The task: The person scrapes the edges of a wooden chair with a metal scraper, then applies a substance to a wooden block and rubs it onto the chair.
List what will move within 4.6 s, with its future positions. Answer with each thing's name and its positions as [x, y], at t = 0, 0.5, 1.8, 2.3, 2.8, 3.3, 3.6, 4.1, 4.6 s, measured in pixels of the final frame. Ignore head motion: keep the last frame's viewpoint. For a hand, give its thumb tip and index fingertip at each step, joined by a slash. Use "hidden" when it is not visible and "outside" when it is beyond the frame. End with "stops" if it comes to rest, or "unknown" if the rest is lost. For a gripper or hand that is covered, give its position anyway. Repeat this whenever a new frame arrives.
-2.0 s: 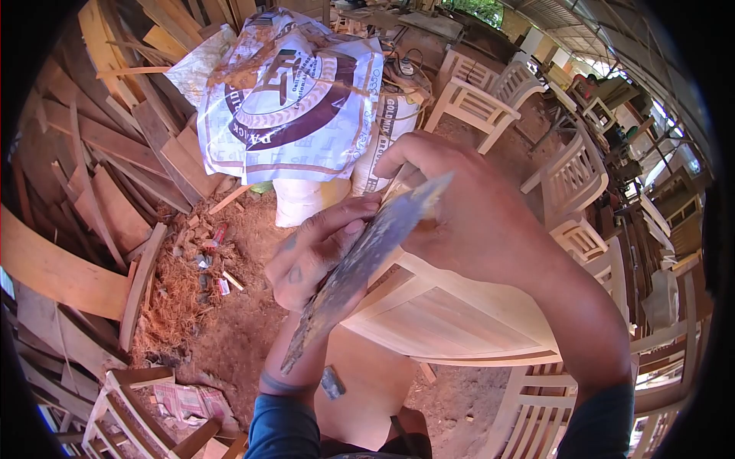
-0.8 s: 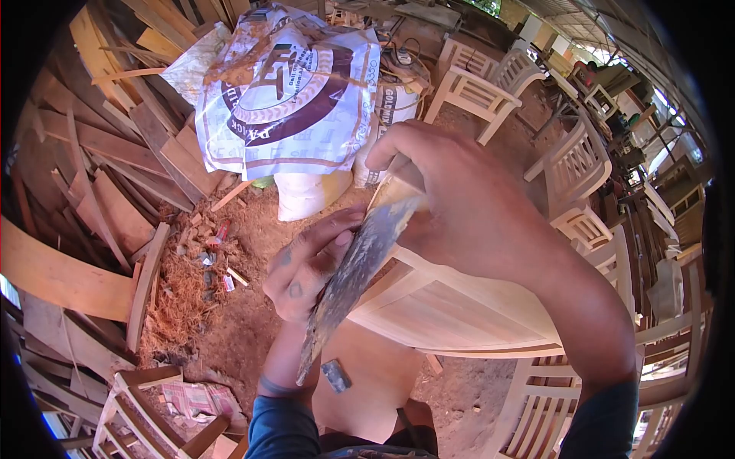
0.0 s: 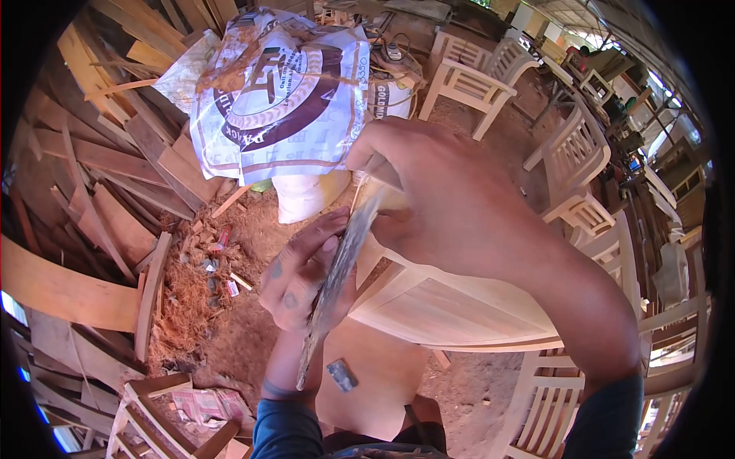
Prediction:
stained square metal scraper: [340, 270] [327, 261] [298, 266] [294, 254] [277, 249] [292, 256] [283, 258] [281, 245] [281, 250]
left hand: [339, 237]/[334, 234] [346, 227]/[330, 241] [337, 250]/[317, 227] [336, 253]/[310, 232] [327, 252]/[309, 224] [350, 250]/[336, 221] [336, 258]/[324, 218] [336, 254]/[317, 210] [347, 245]/[340, 205]
right hand: [390, 215]/[372, 165] [384, 212]/[368, 163] [372, 224]/[357, 176] [368, 223]/[353, 174] [371, 222]/[354, 176] [370, 225]/[353, 175] stops

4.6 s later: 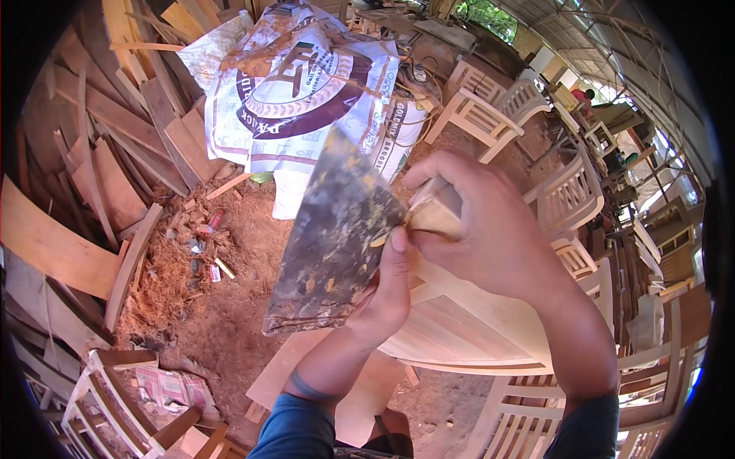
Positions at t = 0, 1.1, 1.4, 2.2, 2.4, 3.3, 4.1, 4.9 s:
stained square metal scraper: [334, 238] [270, 231] [299, 324] [353, 221] [382, 227] [413, 225] [404, 232] [382, 227]
left hand: [403, 243]/[396, 207] [330, 243]/[295, 218] [328, 333]/[314, 321] [374, 233]/[363, 215] [388, 234]/[377, 227] [395, 230]/[394, 209] [387, 234]/[384, 207] [378, 239]/[372, 238]
right hand: [422, 230]/[421, 184] [423, 233]/[420, 184] [417, 236]/[415, 187] [418, 231]/[416, 179] [421, 231]/[423, 180] [416, 243]/[417, 179] [419, 234]/[422, 183] [422, 233]/[425, 184]

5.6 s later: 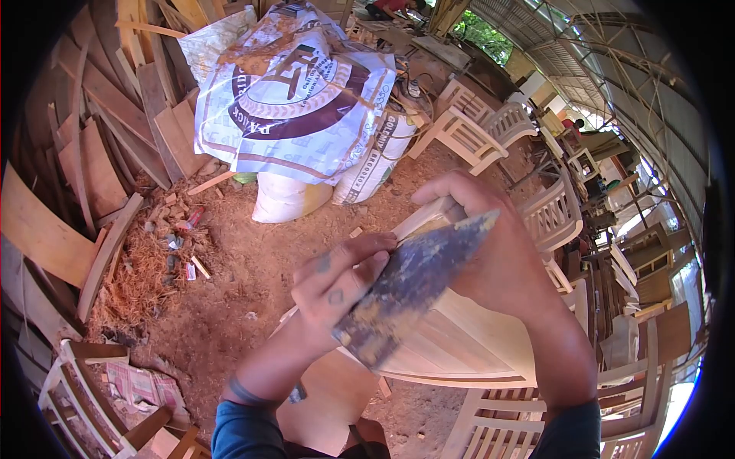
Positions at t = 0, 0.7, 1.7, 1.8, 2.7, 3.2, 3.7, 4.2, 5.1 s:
stained square metal scraper: [413, 279] [358, 230] hidden hidden hidden hidden outside outside hidden
left hand: [388, 270]/[381, 256] [378, 254]/[371, 229] [313, 387]/[309, 378] [315, 390]/[311, 382] [262, 416]/[262, 412] [287, 457]/[286, 457] outside outside unknown
right hand: [431, 253]/[433, 205] [428, 249]/[433, 202] [419, 253]/[418, 201] [417, 253]/[411, 194] [413, 235]/[397, 200] [406, 203]/[409, 164] [376, 195]/[397, 151] [410, 268]/[396, 244] outside

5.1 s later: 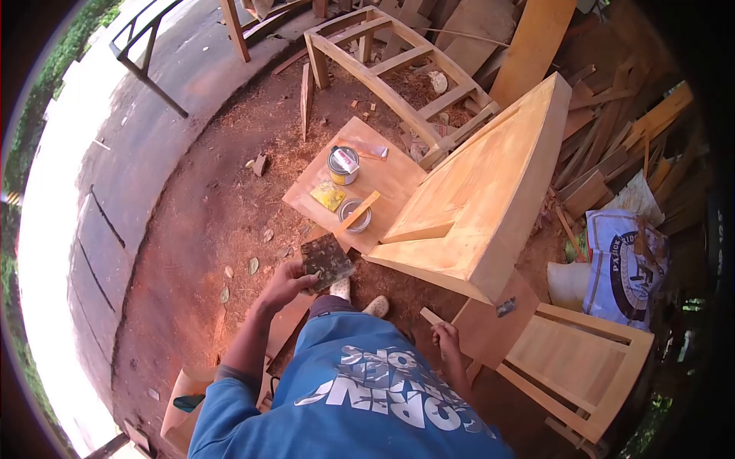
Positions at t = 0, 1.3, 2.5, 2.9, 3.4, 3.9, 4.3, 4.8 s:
stained square metal scraper: [327, 260] hidden [515, 345] [592, 351] [595, 400] [604, 402] [601, 368] [619, 336]
small reddish wooden board with putty: [361, 147] [364, 138] hidden [626, 350] [582, 425] [590, 435] [605, 397] [602, 396]
left hand: [317, 281]/[323, 278] [358, 140]/[358, 136] outside [618, 339]/[627, 314] [598, 394]/[600, 381] [609, 393]/[607, 395] [611, 365]/[631, 368] [621, 332]/[628, 322]
right hand: [436, 327]/[433, 327] [455, 403]/[453, 405] [510, 351]/[513, 348] [595, 362]/[602, 337] [575, 422]/[572, 414] [579, 431]/[572, 426] [592, 394]/[581, 393] [590, 395]/[588, 385]

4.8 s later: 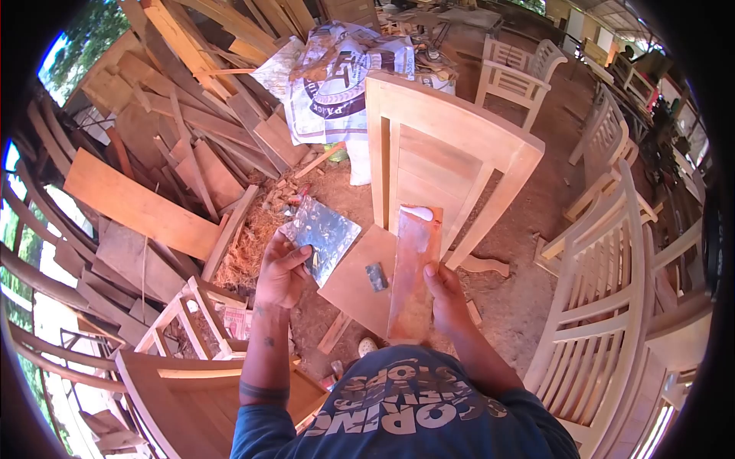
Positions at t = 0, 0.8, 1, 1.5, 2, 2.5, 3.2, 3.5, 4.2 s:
stained square metal scraper: [322, 239] [329, 289] [299, 293] [374, 276] [398, 263] [391, 268] [384, 292] [404, 308] [360, 305]
small reddish wooden board with putty: [415, 273] [430, 294] [443, 293] [438, 310] [443, 315] [439, 318] [435, 320] [452, 306] [454, 317]
left hand: [310, 246]/[300, 221] [312, 295]/[314, 268] [286, 296]/[291, 272] [374, 324]/[400, 303] [395, 316]/[418, 295] [397, 320]/[414, 298] [381, 332]/[410, 310] [395, 322]/[422, 292] [356, 326]/[373, 305]
right hand: [428, 263]/[409, 271] [442, 285]/[425, 282] [458, 285]/[441, 284] [450, 310]/[442, 306] [452, 319]/[449, 321] [448, 323]/[446, 325] [447, 324]/[447, 327] [468, 300]/[450, 299] [472, 310]/[447, 304]

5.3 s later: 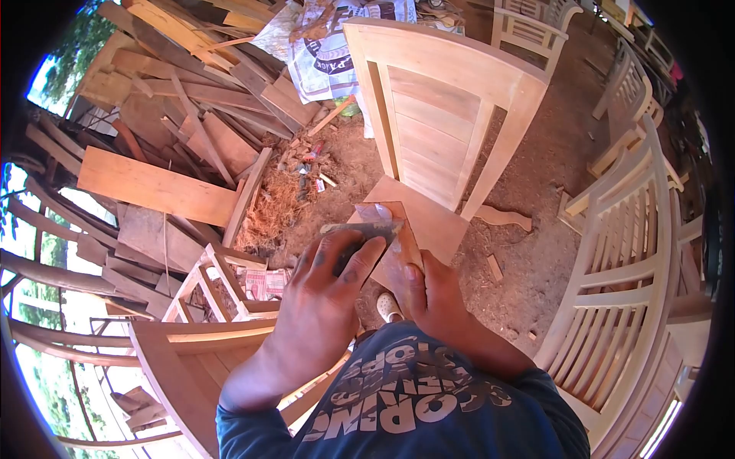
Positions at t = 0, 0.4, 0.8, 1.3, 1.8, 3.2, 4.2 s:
stained square metal scraper: [359, 242] [345, 256] [344, 255] [334, 260] [321, 268] [323, 267] [337, 266]
small reddish wooden board with putty: [393, 255] [397, 243] [412, 255] [415, 264] [396, 269] [406, 245] [400, 255]
left hand: [333, 284]/[378, 241] [310, 287]/[352, 245] [335, 291]/[364, 260] [319, 291]/[345, 258] [316, 301]/[336, 259] [334, 302]/[337, 268] [338, 297]/[364, 262]
right hand: [408, 269]/[412, 270] [410, 255]/[411, 254] [430, 236]/[403, 241] [432, 245]/[405, 243] [407, 264]/[403, 260] [417, 239]/[407, 240] [410, 254]/[406, 256]

